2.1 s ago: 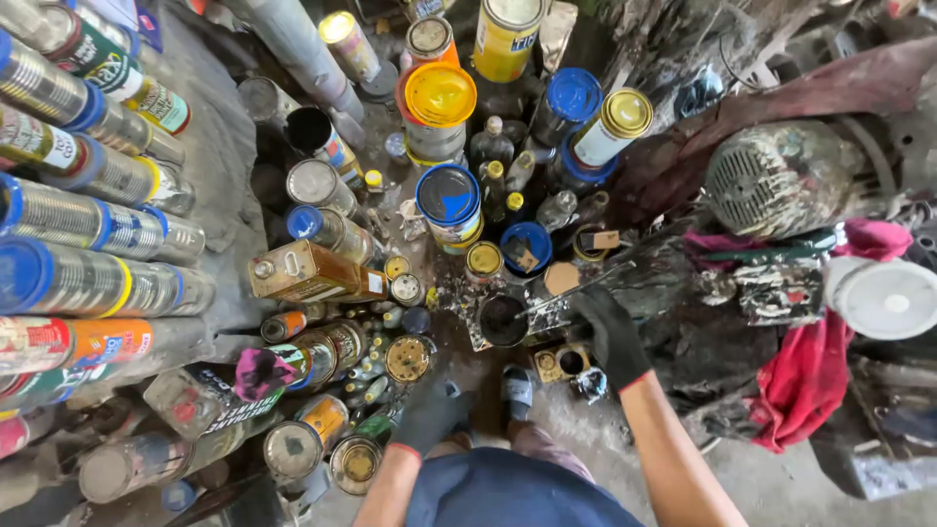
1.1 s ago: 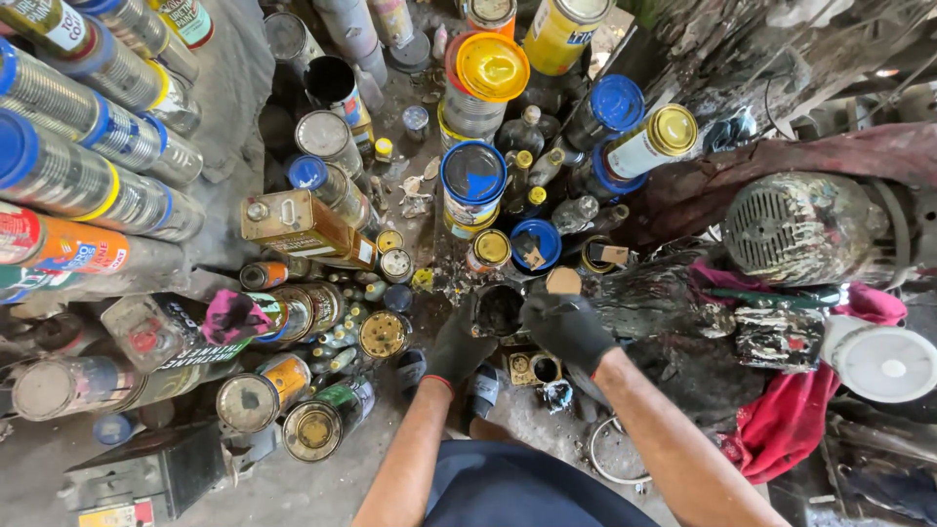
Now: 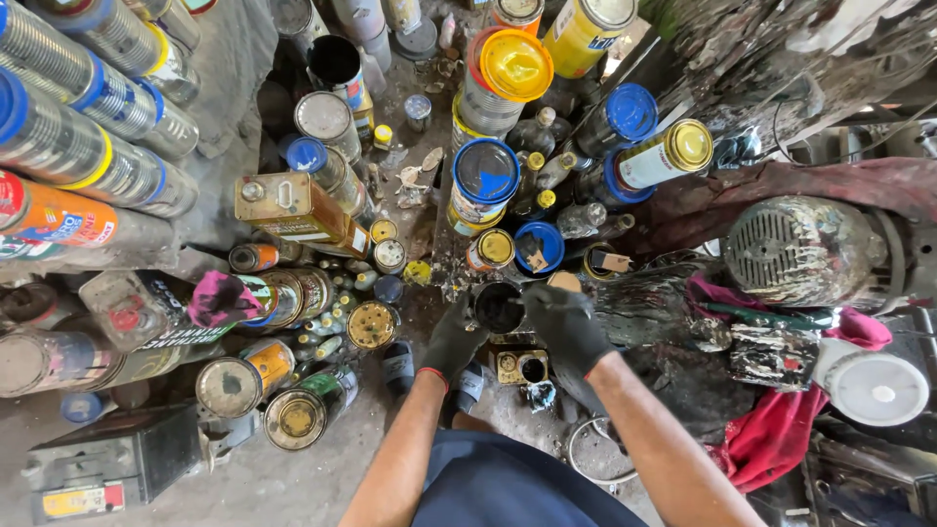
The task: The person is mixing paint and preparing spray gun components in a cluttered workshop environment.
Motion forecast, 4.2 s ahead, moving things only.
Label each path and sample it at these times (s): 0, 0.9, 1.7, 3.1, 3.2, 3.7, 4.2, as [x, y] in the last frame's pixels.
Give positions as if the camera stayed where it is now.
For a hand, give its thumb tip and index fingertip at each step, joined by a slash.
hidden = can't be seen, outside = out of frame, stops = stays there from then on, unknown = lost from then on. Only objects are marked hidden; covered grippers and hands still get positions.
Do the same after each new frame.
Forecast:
long paint stirring stick: hidden [543, 311] hidden [455, 280] stops
left hand: [485, 332]/[463, 293] [489, 330]/[472, 289] [488, 329]/[476, 293] [483, 333]/[481, 303] [487, 331]/[487, 314] [460, 335]/[469, 322] [405, 361]/[399, 345]
right hand: [535, 303]/[532, 305] [527, 311]/[522, 309] [527, 308]/[522, 308] [472, 302]/[479, 292] [473, 307]/[480, 284] [597, 201]/[613, 182] [584, 205]/[599, 182]

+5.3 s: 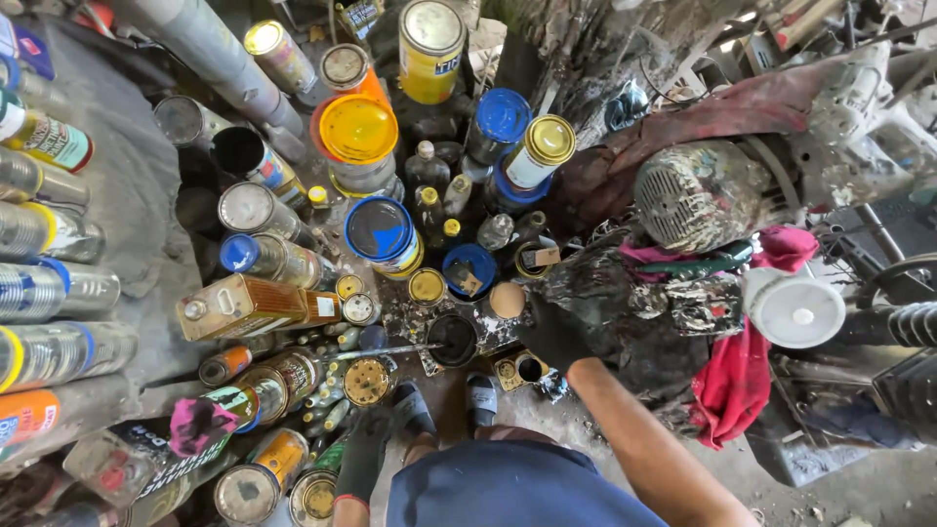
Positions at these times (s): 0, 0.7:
left hand: [382, 438]/[390, 421] [371, 468]/[378, 444]
right hand: [517, 328]/[531, 290] [556, 269]/[546, 232]

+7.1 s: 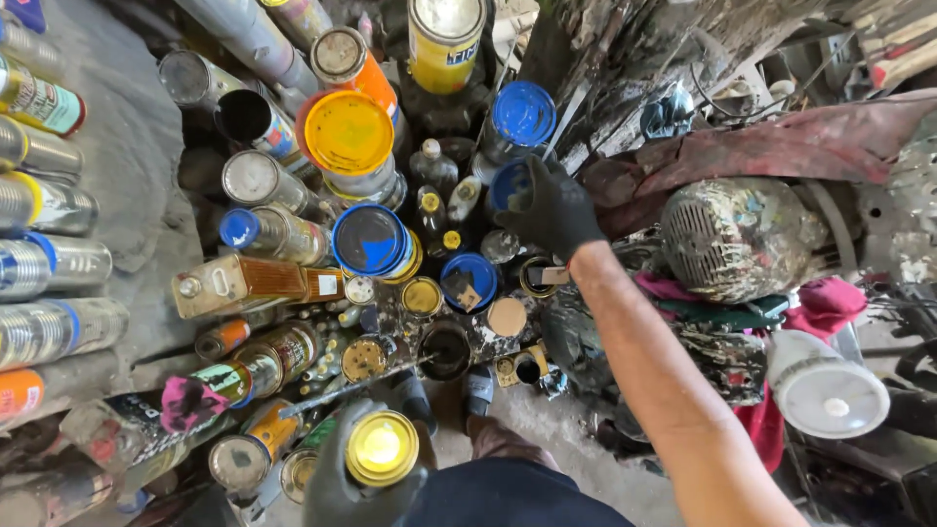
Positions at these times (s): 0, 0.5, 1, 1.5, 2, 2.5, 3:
small gold can with white label: hidden hidden hidden [415, 437] [404, 446] [345, 412] [286, 378]
round gold can lid: hidden hidden hidden [415, 434] [404, 441] [346, 409] [287, 376]
small rectangular cardboard piece: [555, 275] [555, 275] [555, 275] [537, 282] [548, 290] [473, 287] [473, 287]
right hand: [499, 216]/[530, 152] [552, 238]/[556, 220] [578, 258]/[592, 237] [551, 284]/[548, 269] [555, 287]/[554, 292] [497, 299]/[501, 289] [494, 208]/[536, 142]

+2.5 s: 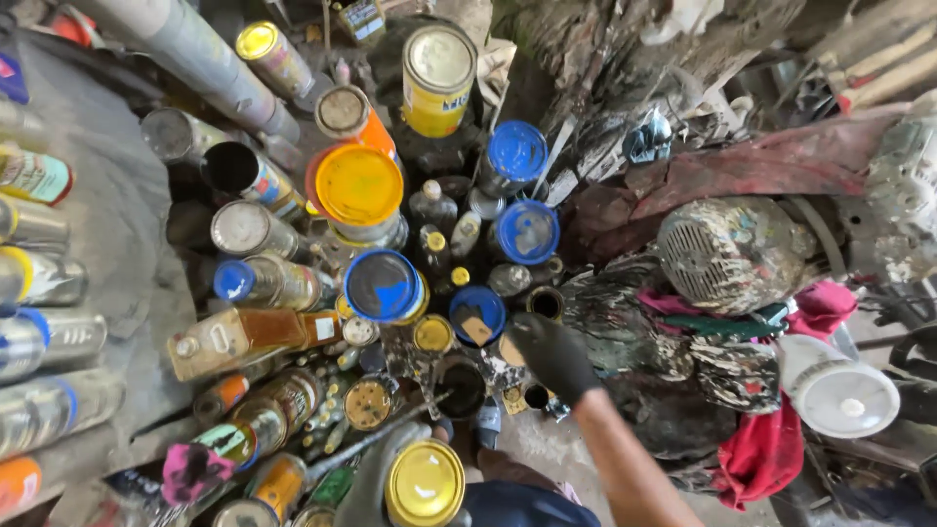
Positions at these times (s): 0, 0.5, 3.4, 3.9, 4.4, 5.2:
small gold can with white label: [378, 464] [316, 434] hidden hidden hidden outside
round gold can lid: [378, 460] [316, 431] hidden hidden hidden outside
right hand: [512, 334]/[514, 323] [505, 247]/[542, 184] [511, 240]/[534, 169] [580, 233]/[597, 191] [578, 505]/[569, 424] outside

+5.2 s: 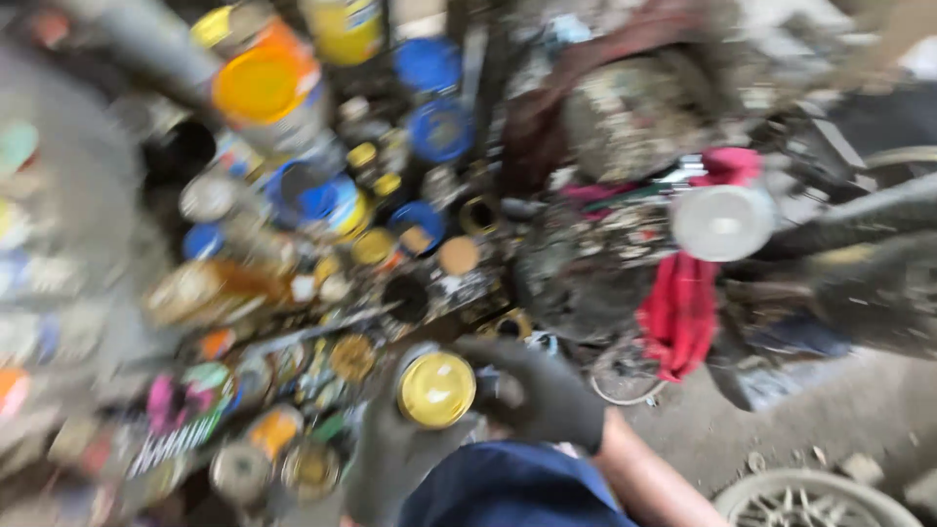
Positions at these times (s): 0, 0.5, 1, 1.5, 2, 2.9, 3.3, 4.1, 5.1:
small gold can with white label: [436, 391] [377, 445] [332, 461] [282, 507] [360, 391] [390, 316] [391, 314] [359, 348] [372, 412]
round gold can lid: [436, 388] [371, 446] [324, 462] [323, 437] [481, 371] [512, 336] [514, 322] [351, 341] [373, 410]
left hand: [465, 416]/[422, 350] [412, 466]/[369, 389] [377, 458]/[344, 401] [348, 508]/[302, 431] [391, 400]/[350, 360] [407, 337]/[374, 305] [406, 336]/[374, 305] [393, 355]/[362, 328] [380, 408]/[360, 356]
right hand: [475, 411]/[456, 348] [400, 468]/[379, 394] [372, 463]/[345, 409] [386, 395]/[341, 372] [519, 357]/[491, 329] [532, 336]/[509, 309] [534, 322]/[511, 295] [395, 356]/[356, 327] [384, 400]/[368, 359]

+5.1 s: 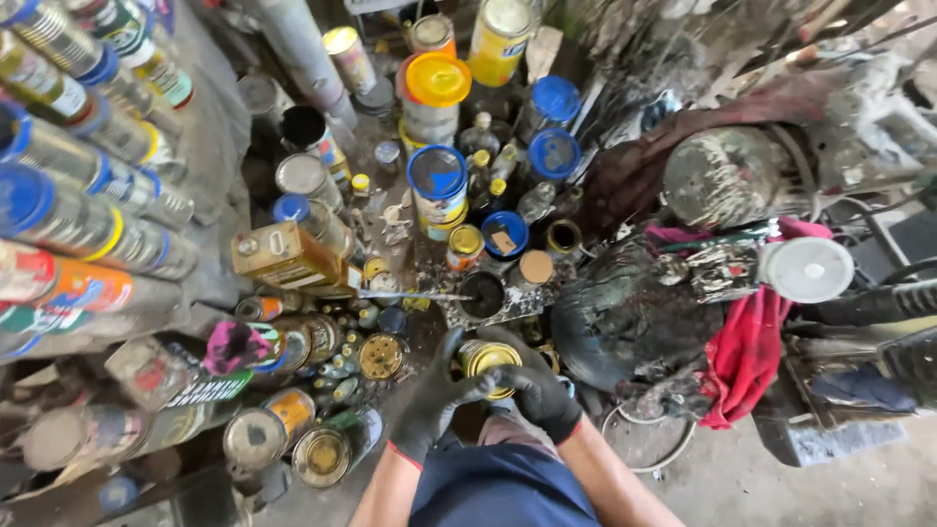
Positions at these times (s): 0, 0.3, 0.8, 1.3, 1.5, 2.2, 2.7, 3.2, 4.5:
long paint stirring stick: [414, 296] [414, 296] [414, 296] [414, 296] [414, 296] [404, 269] [442, 283] [484, 298] [491, 294]
small gold can with white label: [492, 369] [520, 354] [546, 321] [540, 309] [530, 302] [509, 287] stops
round gold can lid: [493, 367] [521, 350] [546, 319] [540, 308] [531, 301] [509, 286] stops
left hand: [490, 372]/[469, 326] [513, 357]/[511, 330] [475, 340]/[461, 344] [463, 322]/[463, 322] [451, 319]/[452, 316] [472, 336]/[456, 293] [462, 336]/[444, 280] stops
right hand: [501, 363]/[484, 326] [523, 364]/[511, 341] [525, 340]/[541, 309] [516, 316]/[540, 293] [506, 312]/[541, 290] [469, 307]/[478, 293] [468, 286]/[476, 286] [478, 304]/[476, 304] [474, 298]/[471, 297]

